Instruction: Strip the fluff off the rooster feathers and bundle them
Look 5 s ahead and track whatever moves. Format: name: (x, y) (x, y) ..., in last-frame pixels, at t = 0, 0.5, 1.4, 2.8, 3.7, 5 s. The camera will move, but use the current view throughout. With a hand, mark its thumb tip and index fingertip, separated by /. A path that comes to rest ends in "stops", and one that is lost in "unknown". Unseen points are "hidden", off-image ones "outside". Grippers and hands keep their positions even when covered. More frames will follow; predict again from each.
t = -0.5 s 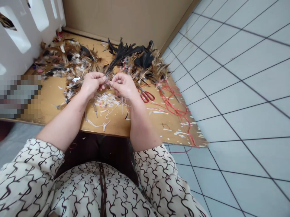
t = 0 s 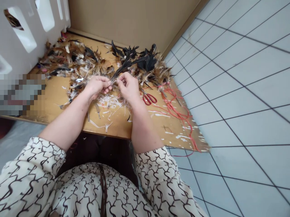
black feather bundle: (125, 66) (126, 65) (117, 92) (138, 65) (140, 74) (124, 72)
right hand: (114, 79)/(117, 82) (118, 78)/(117, 80) (117, 85)/(117, 87) (111, 82)/(115, 85) (115, 81)/(118, 86) (114, 75)/(115, 81)

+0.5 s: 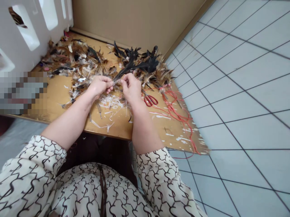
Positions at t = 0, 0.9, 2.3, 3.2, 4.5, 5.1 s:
black feather bundle: (129, 67) (118, 93) (141, 67) (143, 77) (127, 74) (124, 72)
thin white string: (118, 82) (119, 88) (115, 84) (117, 87) (117, 86) (114, 89)
right hand: (120, 79)/(119, 82) (119, 86)/(119, 88) (114, 83)/(117, 87) (118, 83)/(120, 88) (117, 76)/(117, 82) (114, 86)/(112, 84)

